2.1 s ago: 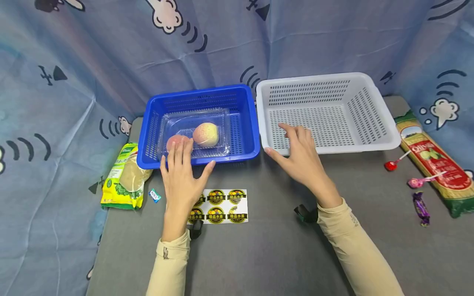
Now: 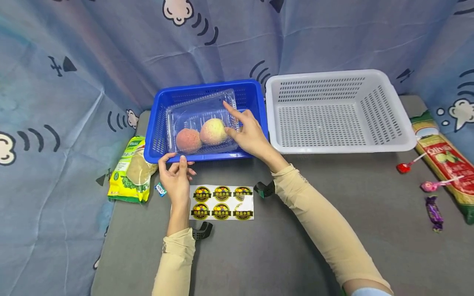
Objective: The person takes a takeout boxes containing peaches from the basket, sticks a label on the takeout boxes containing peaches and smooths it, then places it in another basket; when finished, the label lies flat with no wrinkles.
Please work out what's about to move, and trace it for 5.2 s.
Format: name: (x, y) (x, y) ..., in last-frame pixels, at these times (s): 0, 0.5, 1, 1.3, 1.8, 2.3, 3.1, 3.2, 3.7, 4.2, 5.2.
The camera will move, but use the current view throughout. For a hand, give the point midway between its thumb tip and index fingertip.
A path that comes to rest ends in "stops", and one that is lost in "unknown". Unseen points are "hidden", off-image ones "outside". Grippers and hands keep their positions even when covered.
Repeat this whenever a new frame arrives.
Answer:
clear plastic takeout box with two peaches: (203, 124) (213, 114) (242, 114) (269, 125) (305, 152) (317, 179) (321, 194) stops
left hand: (188, 155) (188, 155) (189, 155) (189, 156) (189, 155) (189, 156) (188, 156) (188, 156) (188, 155) (188, 155) (210, 189)
right hand: (232, 116) (250, 106) (293, 108) (325, 122) (368, 152) (380, 180) (377, 192) (375, 191) (371, 189) (368, 190) (389, 195)

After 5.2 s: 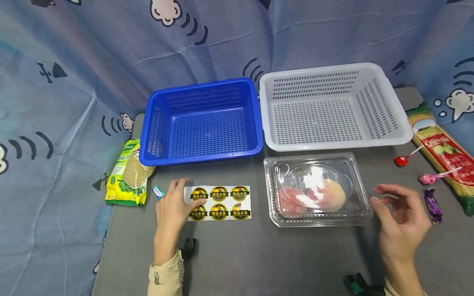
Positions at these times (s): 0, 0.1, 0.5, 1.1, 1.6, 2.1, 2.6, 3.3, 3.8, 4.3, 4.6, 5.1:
white sheet of black and yellow stickers: (218, 203) (219, 203) (219, 205) (224, 205) (230, 208) (239, 215) (253, 223) (259, 222) (256, 222) (244, 212) (239, 204) (229, 190)
round black and yellow label: (199, 195) (199, 195) (199, 197) (204, 199) (216, 204) (237, 206) (266, 206) (273, 207) (272, 209) (285, 205) (299, 197) (313, 190)
left hand: (206, 189) (206, 192) (209, 194) (210, 196) (223, 199) (241, 199) (268, 199) (276, 198) (273, 197) (255, 193) (241, 189) (221, 183)
right hand: (384, 190) (381, 191) (375, 193) (374, 192) (366, 192) (355, 192) (309, 195) (290, 201) (288, 206) (303, 199) (317, 194) (331, 186)

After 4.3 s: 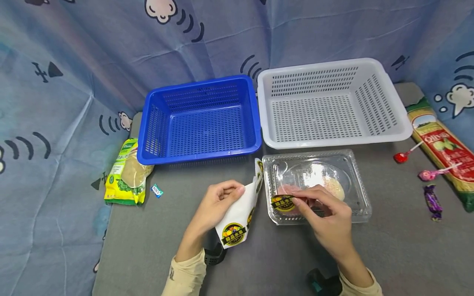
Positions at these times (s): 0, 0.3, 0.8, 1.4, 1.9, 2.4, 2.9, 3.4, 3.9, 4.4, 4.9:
white sheet of black and yellow stickers: (241, 210) (237, 203) (227, 189) (221, 189) stops
round black and yellow label: (283, 203) (297, 195) (312, 188) (312, 187) (314, 184) stops
left hand: (254, 191) (240, 188) (220, 182) (210, 177) (224, 172) (269, 180) (282, 182) (286, 185) stops
right hand: (301, 197) (316, 192) (330, 184) (330, 183) (331, 180) (329, 179) (329, 178) (327, 178) (333, 177) (323, 175) (330, 170)

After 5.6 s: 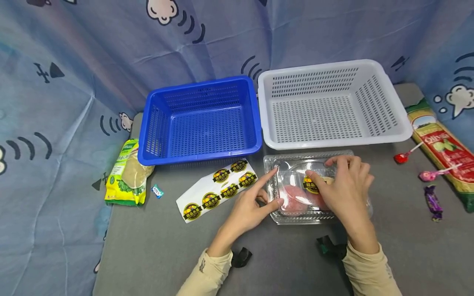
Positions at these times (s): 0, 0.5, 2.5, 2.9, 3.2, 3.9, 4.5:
clear plastic takeout box with two peaches: (316, 187) (315, 189) (333, 118) (323, 101) (317, 107) (313, 112) (317, 114)
round black and yellow label: (313, 184) (313, 184) (324, 113) (317, 94) (315, 100) (314, 104) (314, 106)
left hand: (288, 185) (285, 186) (285, 121) (286, 103) (289, 102) (294, 100) (292, 109)
right hand: (327, 170) (346, 167) (389, 138) (380, 140) stops

